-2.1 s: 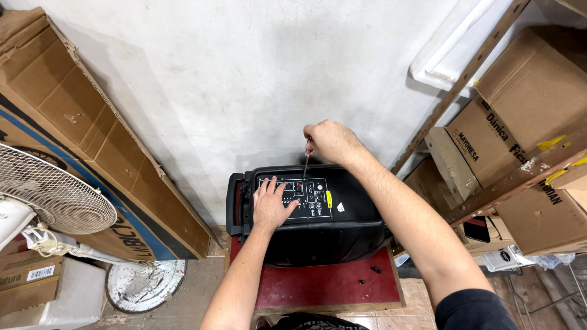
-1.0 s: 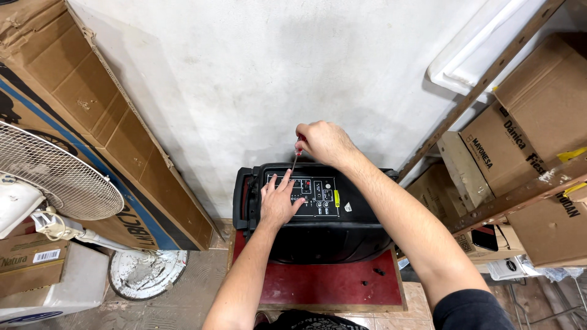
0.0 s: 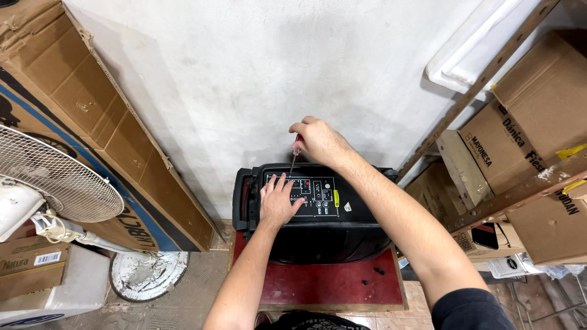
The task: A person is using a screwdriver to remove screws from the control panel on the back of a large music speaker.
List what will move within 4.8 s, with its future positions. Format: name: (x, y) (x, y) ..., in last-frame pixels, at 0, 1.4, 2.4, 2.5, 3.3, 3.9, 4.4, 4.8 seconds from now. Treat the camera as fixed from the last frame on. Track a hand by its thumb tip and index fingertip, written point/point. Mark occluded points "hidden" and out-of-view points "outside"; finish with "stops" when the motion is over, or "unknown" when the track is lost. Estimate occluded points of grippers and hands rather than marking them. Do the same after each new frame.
red-handled screwdriver: (295, 152) (293, 153) (293, 153) (293, 153) (293, 154) (291, 141) stops
left hand: (303, 199)/(291, 182) (303, 199)/(291, 183) (303, 199)/(291, 182) (302, 199)/(291, 182) (303, 200)/(292, 182) (287, 162)/(282, 151) (299, 136)/(294, 127) (291, 130)/(291, 124)
right hand: (294, 146)/(294, 135) (296, 145)/(295, 142) (290, 147)/(294, 139) (289, 148)/(292, 138) (286, 149)/(291, 139) (285, 145)/(290, 136) (291, 196)/(306, 174) (294, 198)/(306, 175)

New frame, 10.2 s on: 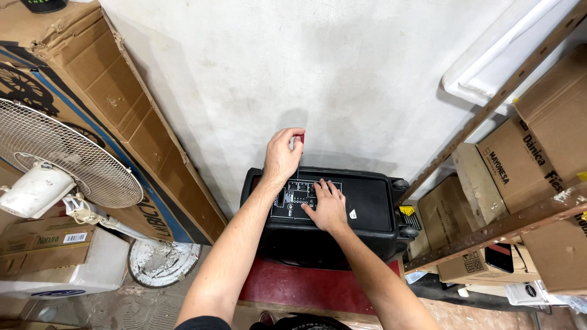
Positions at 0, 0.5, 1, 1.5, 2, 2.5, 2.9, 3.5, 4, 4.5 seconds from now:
red-handled screwdriver: (299, 148) (298, 149) (296, 149) (298, 148) (297, 148) (296, 149) (298, 149) (296, 144) (274, 141) (274, 143)
left hand: (299, 138)/(304, 132) (306, 141)/(300, 134) (305, 139)/(300, 132) (302, 138)/(305, 132) (300, 139)/(302, 130) (298, 140)/(302, 131) (305, 142)/(305, 133) (299, 144)/(297, 129) (277, 136)/(273, 120) (277, 138)/(273, 124)

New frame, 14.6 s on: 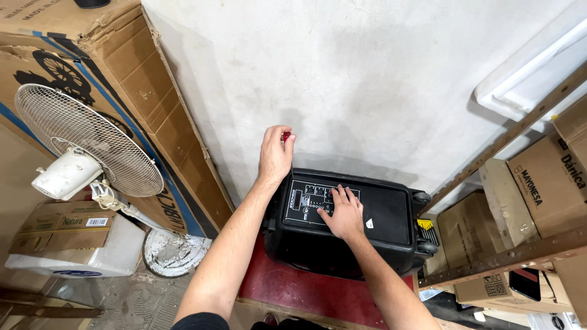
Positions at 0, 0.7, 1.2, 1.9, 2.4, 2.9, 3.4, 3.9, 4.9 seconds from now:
red-handled screwdriver: (288, 146) (292, 146) (292, 148) (292, 145) (296, 148) (296, 147) (297, 147) (298, 147) (369, 184)
left hand: (293, 135)/(289, 129) (295, 137)/(295, 129) (293, 138)/(296, 131) (297, 138)/(293, 129) (299, 139)/(301, 132) (305, 142)/(299, 134) (305, 141)/(304, 132) (305, 139)/(305, 130) (375, 179)/(371, 161)
right hand: (318, 210)/(333, 190) (319, 211)/(333, 190) (319, 211)/(333, 191) (319, 211)/(334, 190) (320, 210)/(333, 190) (320, 210)/(333, 190) (319, 211)/(333, 190) (320, 210)/(334, 190) (363, 188)/(369, 187)

